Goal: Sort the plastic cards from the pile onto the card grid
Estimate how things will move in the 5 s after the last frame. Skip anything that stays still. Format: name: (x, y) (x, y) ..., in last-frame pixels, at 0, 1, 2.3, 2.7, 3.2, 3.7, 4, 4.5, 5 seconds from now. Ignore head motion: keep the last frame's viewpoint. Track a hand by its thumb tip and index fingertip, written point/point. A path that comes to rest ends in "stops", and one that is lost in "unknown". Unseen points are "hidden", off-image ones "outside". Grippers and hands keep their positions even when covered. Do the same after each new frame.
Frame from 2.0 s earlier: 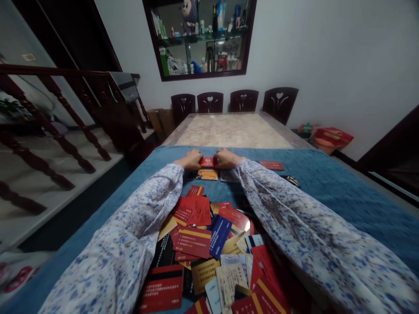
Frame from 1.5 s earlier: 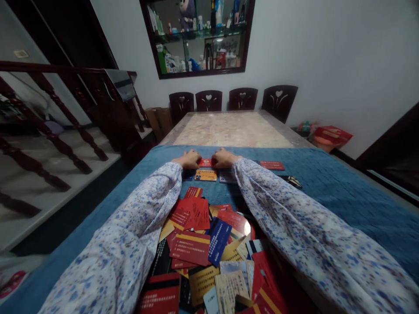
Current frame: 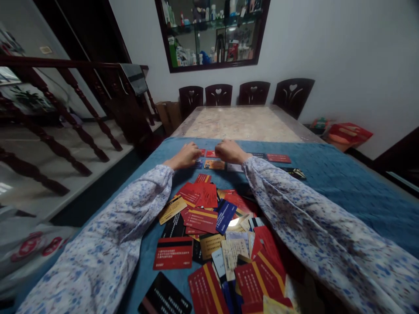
gold card with dark stripe: (173, 209) (175, 206) (180, 193) (178, 190) (179, 188) (182, 182) (183, 181) (186, 181) (183, 180)
left hand: (198, 156)/(201, 159) (172, 195)/(173, 201) (174, 203)/(172, 204) (167, 195)/(170, 197) (167, 194)/(170, 197) (169, 190)/(173, 188) (172, 191)/(176, 189) (170, 187)/(174, 183) (175, 190)/(178, 181)
right hand: (217, 153)/(217, 155) (188, 198)/(185, 196) (182, 194)/(188, 197) (186, 187)/(188, 190) (189, 187)/(186, 187) (191, 184)/(189, 185) (189, 183)/(187, 186) (184, 184)/(183, 180) (185, 187)/(182, 182)

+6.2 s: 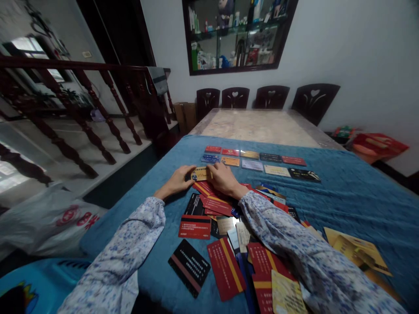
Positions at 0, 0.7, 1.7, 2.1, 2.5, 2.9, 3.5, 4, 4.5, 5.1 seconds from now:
gold card with dark stripe: (200, 174) (210, 166) (229, 160) stops
left hand: (193, 180)/(198, 168) (201, 171)/(206, 161) (219, 165)/(224, 160) (221, 166)/(222, 163) (221, 165)/(223, 162) (221, 165)/(221, 163) (219, 164)/(225, 157) (204, 170)/(209, 168) (195, 184)/(204, 178) (200, 188)/(205, 183)
right hand: (209, 177)/(207, 169) (217, 169)/(218, 163) (236, 165)/(236, 162) (237, 165)/(238, 163) (237, 165)/(238, 162) (236, 165)/(238, 163) (235, 166)/(238, 164) (232, 163)/(231, 160) (214, 181)/(215, 177) (205, 194)/(210, 186)

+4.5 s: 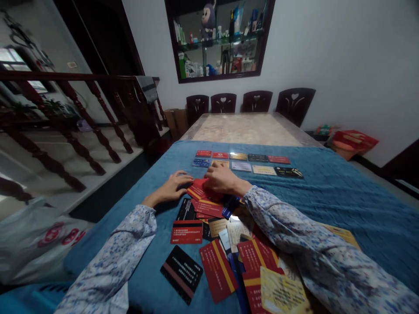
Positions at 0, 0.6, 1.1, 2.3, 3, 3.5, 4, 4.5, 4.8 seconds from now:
dark red card with text: (198, 188) (197, 186) (196, 186) (195, 181) stops
left hand: (187, 189)/(195, 183) (192, 194)/(197, 188) (192, 195)/(196, 187) (188, 184)/(190, 185) (187, 185)/(194, 178) (188, 185)/(194, 177) (190, 187)/(194, 173) stops
right hand: (205, 185)/(207, 181) (197, 199)/(202, 190) (202, 199)/(203, 191) (206, 182)/(201, 180) (204, 185)/(202, 175) (205, 183)/(202, 175) stops

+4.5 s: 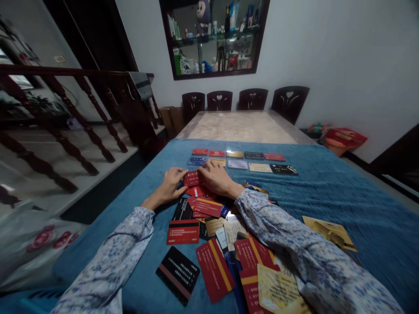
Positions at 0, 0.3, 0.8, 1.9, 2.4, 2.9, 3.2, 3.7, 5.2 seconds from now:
dark red card with text: (192, 179) (193, 178) (198, 175) (249, 162) (266, 157) (273, 153) stops
left hand: (185, 186)/(189, 172) (186, 185)/(190, 173) (191, 183)/(195, 170) (237, 168)/(241, 161) (254, 162)/(255, 159) (264, 158)/(263, 155) (265, 157)/(265, 156) (265, 157)/(263, 157) (263, 155)/(264, 154)
right hand: (203, 180)/(199, 172) (204, 181)/(200, 173) (207, 180)/(206, 171) (256, 168)/(254, 165) (273, 163)/(271, 160) (279, 160)/(278, 156) (280, 158)/(278, 155) (282, 159)/(277, 157) (283, 159)/(278, 153)

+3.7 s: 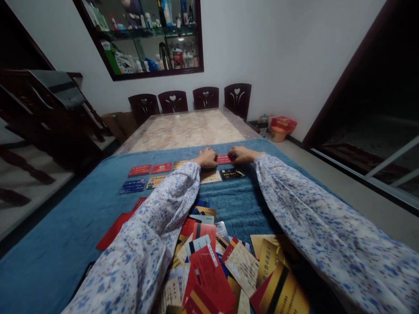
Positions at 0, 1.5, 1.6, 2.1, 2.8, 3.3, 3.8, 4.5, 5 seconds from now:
red card with round emblem: hidden hidden hidden hidden (147, 217) (147, 217) (140, 219) (135, 225) (135, 223)
left hand: (216, 165)/(215, 164) (213, 163)/(215, 161) (209, 164)/(212, 162) (183, 172)/(185, 176) (132, 199)/(137, 203) (126, 223)/(132, 224) (119, 236)/(139, 221) (122, 240)/(132, 229) (125, 239)/(127, 241)
right hand: (233, 163)/(229, 160) (234, 163)/(229, 156) (233, 161)/(228, 154) (223, 159)/(221, 162) (172, 184)/(170, 190) (145, 208)/(148, 211) (145, 219)/(144, 222) (137, 236)/(139, 229) (137, 237)/(145, 231)

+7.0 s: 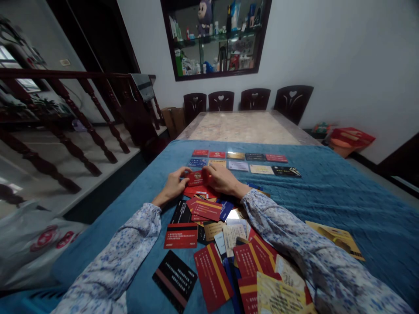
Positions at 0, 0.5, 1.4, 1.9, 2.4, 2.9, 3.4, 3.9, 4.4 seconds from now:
red card with round emblem: (197, 178) (196, 177) (198, 178) (199, 178) (203, 172) (212, 161) (217, 154) stops
left hand: (188, 179)/(192, 174) (189, 183)/(192, 174) (190, 184)/(194, 173) (191, 183)/(194, 174) (194, 179)/(197, 169) (203, 167)/(207, 158) (209, 158)/(210, 155) stops
right hand: (207, 181)/(202, 171) (208, 180)/(202, 172) (209, 183)/(206, 175) (209, 184)/(209, 176) (213, 178)/(211, 170) (221, 167)/(221, 161) (225, 160)/(226, 154) stops

